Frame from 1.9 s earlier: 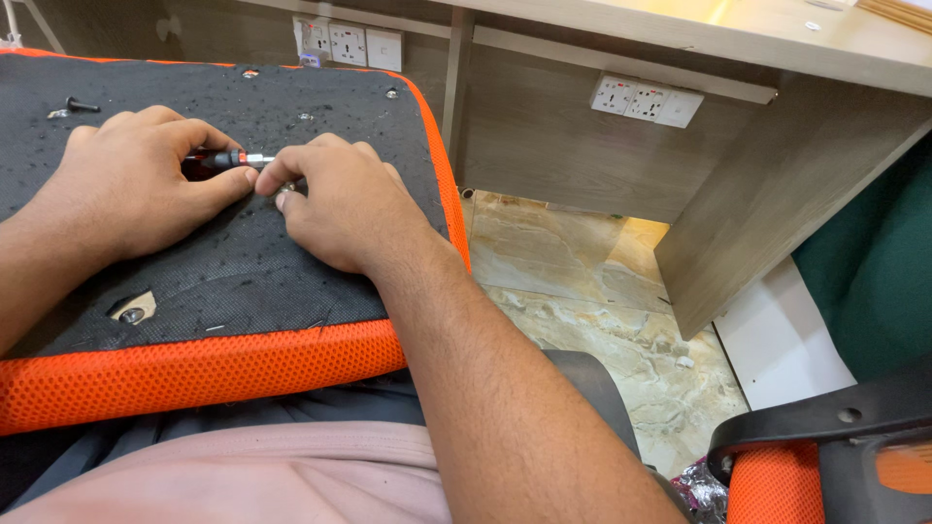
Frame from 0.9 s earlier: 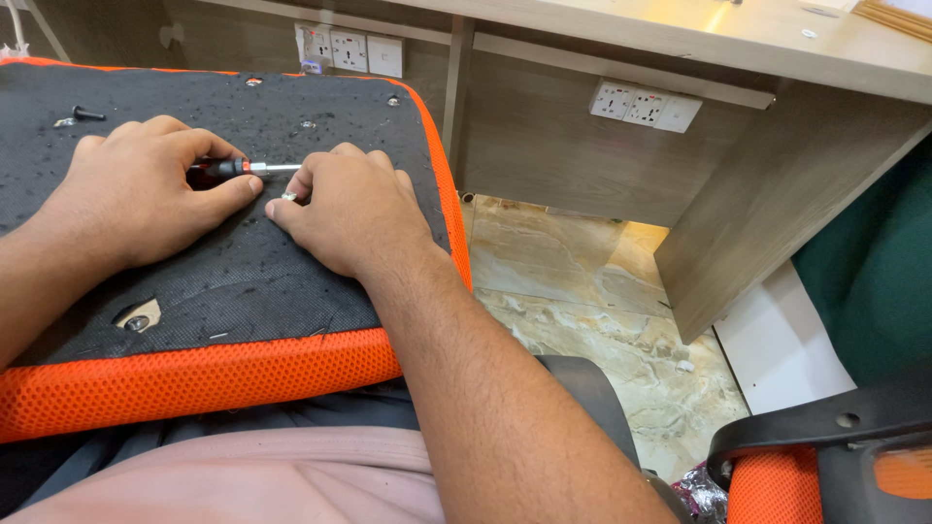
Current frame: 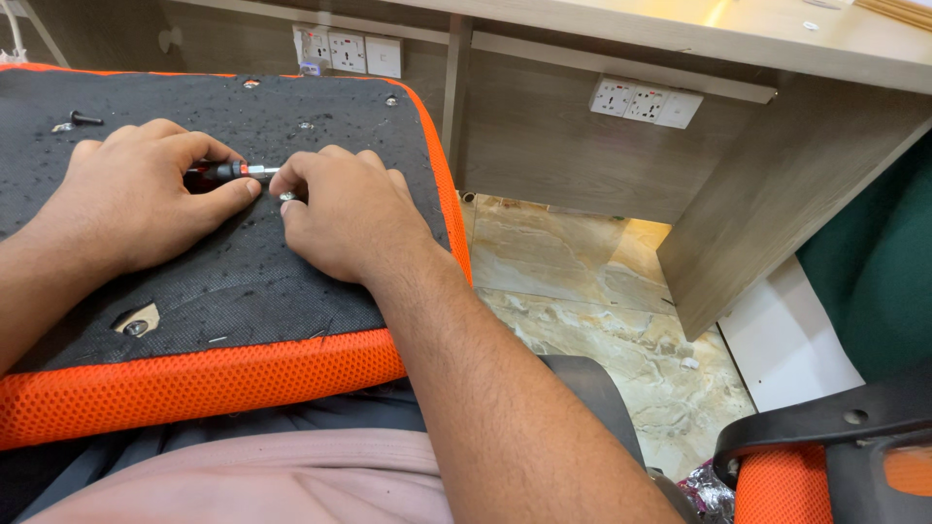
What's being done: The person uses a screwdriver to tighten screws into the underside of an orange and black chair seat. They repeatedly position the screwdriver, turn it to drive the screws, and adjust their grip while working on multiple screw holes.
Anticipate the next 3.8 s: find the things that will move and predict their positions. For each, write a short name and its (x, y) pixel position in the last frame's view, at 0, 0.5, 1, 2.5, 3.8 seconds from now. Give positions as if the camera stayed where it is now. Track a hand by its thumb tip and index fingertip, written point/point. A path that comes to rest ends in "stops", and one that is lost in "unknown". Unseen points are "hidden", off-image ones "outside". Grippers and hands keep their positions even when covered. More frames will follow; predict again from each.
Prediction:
silver screw: (287, 196) (286, 196) (285, 194) (287, 195) (295, 160)
right hand: (284, 210)/(280, 192) (280, 213)/(285, 196) (267, 219)/(305, 211) (273, 212)/(279, 204) (282, 168)/(292, 166)

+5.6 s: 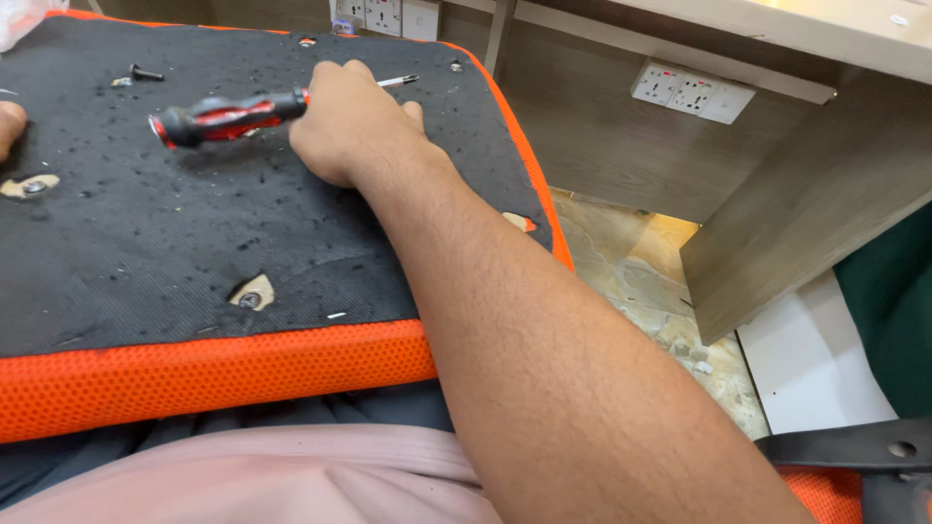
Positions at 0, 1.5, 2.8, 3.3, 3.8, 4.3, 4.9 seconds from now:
red and black screwdriver: (280, 108) (50, 6) outside (1, 1) outside (30, 3) (59, 11)
dark metal screw: (33, 186) (74, 149) hidden hidden hidden hidden hidden
right hand: (297, 122)/(321, 92) (2, 36)/(48, 6) outside/(2, 59) (8, 72)/(20, 39) (5, 65)/(17, 45) (8, 68)/(27, 58) (12, 65)/(39, 36)

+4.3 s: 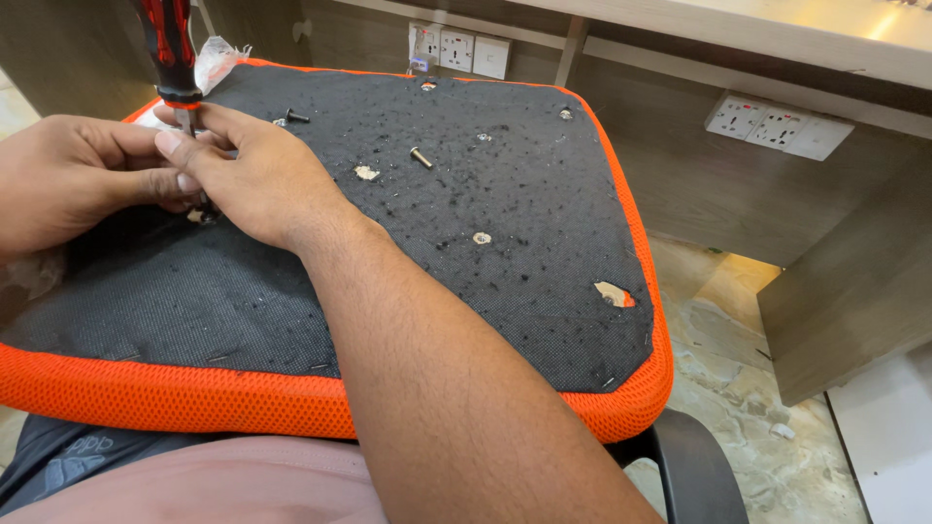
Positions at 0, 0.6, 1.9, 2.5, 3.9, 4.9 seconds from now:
red and black screwdriver: (178, 82) (198, 86) (249, 87) (240, 127) (251, 163) (251, 163)
dark metal screw: hidden hidden hidden hidden (206, 214) (367, 178)
left hand: (189, 177)/(208, 169) (192, 182)/(210, 175) (222, 213)/(193, 204) (222, 202)/(185, 215) (223, 127)/(215, 208) (394, 200)/(375, 188)
right hand: (161, 140)/(171, 128) (164, 137)/(181, 108) (260, 120)/(274, 135) (265, 161)/(280, 154) (364, 173)/(395, 142) (461, 182)/(451, 179)

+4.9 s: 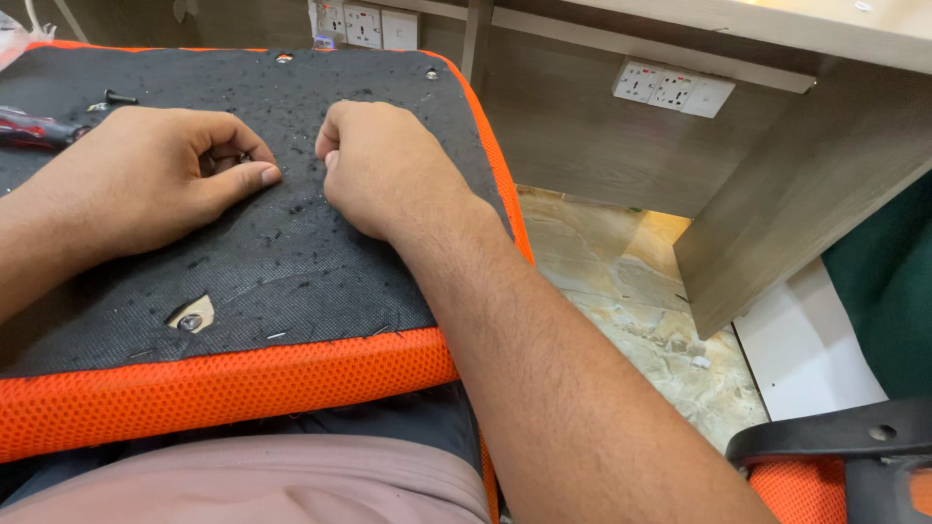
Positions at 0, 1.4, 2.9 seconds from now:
left hand: (273, 178)/(255, 168) (340, 212)/(323, 203) (342, 196)/(332, 190)
right hand: (342, 156)/(335, 154) (339, 165)/(345, 150) (345, 176)/(347, 160)

